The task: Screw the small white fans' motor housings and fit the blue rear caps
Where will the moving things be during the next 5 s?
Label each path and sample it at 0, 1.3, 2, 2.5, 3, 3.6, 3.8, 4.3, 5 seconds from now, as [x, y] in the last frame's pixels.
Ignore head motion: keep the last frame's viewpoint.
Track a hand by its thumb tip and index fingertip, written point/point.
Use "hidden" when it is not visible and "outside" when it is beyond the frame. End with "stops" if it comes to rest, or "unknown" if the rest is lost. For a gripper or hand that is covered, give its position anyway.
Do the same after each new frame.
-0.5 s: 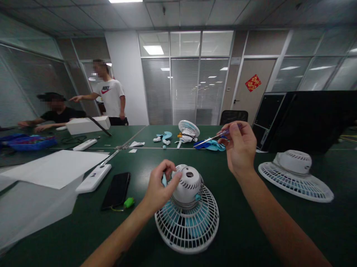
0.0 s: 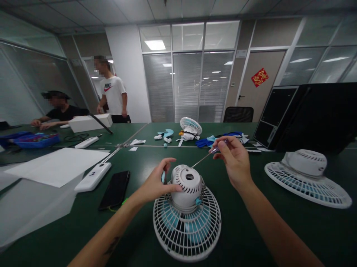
purple-handled screwdriver: [215, 150] [205, 153] [199, 151] [197, 152] [195, 151] [194, 148] [193, 148] stops
round light blue rear cap: [163, 177] [150, 189] stops
left hand: [181, 188]/[176, 162] [194, 200]/[189, 165] stops
right hand: [218, 141]/[217, 141] [205, 148]/[205, 144] [201, 146]/[196, 133] [198, 147]/[193, 135] [194, 148]/[195, 138] [192, 145]/[197, 135] [196, 144]/[189, 135] [193, 146]/[192, 139] [193, 146]/[192, 139]

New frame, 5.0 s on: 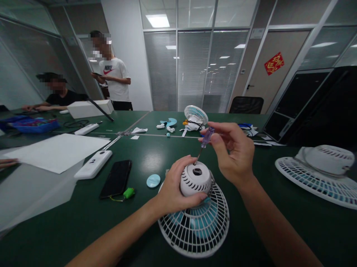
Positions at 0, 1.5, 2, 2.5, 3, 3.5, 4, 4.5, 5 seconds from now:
purple-handled screwdriver: [206, 139] [213, 142] [199, 136] [204, 137] [204, 135] [209, 132] [236, 119] [255, 114] [248, 115]
round light blue rear cap: [153, 180] [153, 180] [153, 180] [156, 179] [156, 176] [173, 159] [187, 165] [204, 171] [201, 171]
left hand: [204, 196]/[197, 160] [205, 196]/[196, 160] [205, 198]/[196, 159] [160, 186]/[161, 172] [155, 185]/[159, 174] [174, 170]/[175, 150] [186, 175]/[194, 151] [208, 178]/[208, 159] [206, 179]/[207, 164]
right hand: [208, 136]/[207, 126] [201, 144]/[215, 133] [204, 146]/[197, 118] [202, 149]/[200, 120] [199, 154]/[201, 119] [200, 148]/[210, 114] [219, 136]/[241, 99] [233, 132]/[262, 93] [228, 133]/[255, 94]

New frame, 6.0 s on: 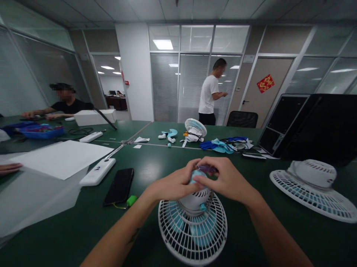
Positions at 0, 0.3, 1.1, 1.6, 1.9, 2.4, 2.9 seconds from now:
purple-handled screwdriver: [205, 170] [207, 175] [210, 174] [216, 161] [224, 189] [228, 199] [228, 199]
left hand: [206, 190]/[204, 161] [202, 210]/[201, 156] [199, 205]/[198, 157] [203, 208]/[198, 155] [202, 205]/[201, 160] [214, 206]/[200, 156] [199, 196]/[198, 161]
right hand: [194, 177]/[196, 172] [196, 181]/[197, 182] [200, 186]/[198, 178] [213, 161]/[212, 162] [225, 192]/[224, 190] [213, 206]/[219, 171] [189, 200]/[192, 176]

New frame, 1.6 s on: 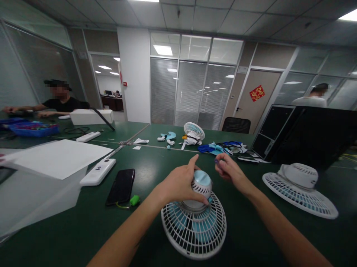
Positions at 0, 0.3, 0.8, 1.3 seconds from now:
purple-handled screwdriver: [218, 162] [223, 189] [229, 196] [229, 196]
left hand: [207, 205]/[201, 156] [206, 201]/[204, 160] [217, 201]/[203, 157] [205, 192]/[202, 162]
right hand: [216, 161]/[214, 163] [223, 192]/[222, 190] [215, 203]/[220, 171] [193, 197]/[196, 176]

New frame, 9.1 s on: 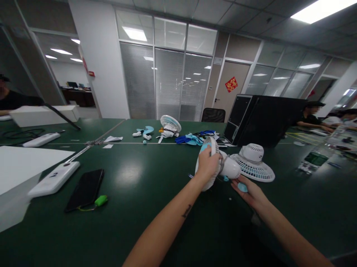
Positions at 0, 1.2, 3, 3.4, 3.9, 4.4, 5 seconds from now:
small white fan with blue blades: [216, 165] [167, 216] [167, 221] [167, 216] stops
round light blue rear cap: [243, 188] [199, 190] hidden [163, 169] [187, 156] [182, 169] [214, 195]
left hand: [221, 154]/[224, 153] [137, 202]/[140, 194] [157, 200]/[167, 192] [162, 207]/[156, 173] [162, 211]/[166, 181] stops
right hand: [234, 175]/[233, 172] [178, 205]/[179, 178] [149, 188]/[150, 190] [156, 182]/[161, 178] [184, 165]/[181, 149] [183, 177]/[179, 161] [223, 198]/[223, 183]

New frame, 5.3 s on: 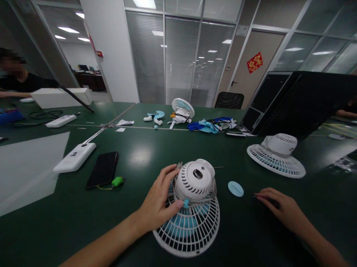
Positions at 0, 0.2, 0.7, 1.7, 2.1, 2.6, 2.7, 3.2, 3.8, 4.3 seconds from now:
small white fan with blue blades: [189, 206] [189, 207] [192, 211] [186, 208] [186, 206] [191, 200] [190, 197] [189, 201] [199, 202] [196, 198]
purple-handled screwdriver: [218, 167] [218, 167] [218, 167] [211, 160] [233, 113] [204, 134] [194, 151] [191, 153] [207, 126] [228, 118]
left hand: [182, 202]/[182, 172] [183, 201]/[182, 171] [201, 221]/[204, 192] [196, 175]/[196, 177] [195, 176]/[196, 179] [191, 170]/[193, 175] [189, 169]/[193, 173] [188, 173]/[193, 174] [205, 172]/[208, 176] [205, 175]/[205, 178]
right hand: [258, 197]/[254, 197] [256, 198]/[250, 196] [233, 199]/[240, 197] [214, 162]/[214, 162] [231, 118]/[229, 117] [205, 136]/[203, 136] [200, 149]/[197, 152] [198, 153]/[195, 156] [212, 131]/[206, 125] [225, 124]/[227, 115]

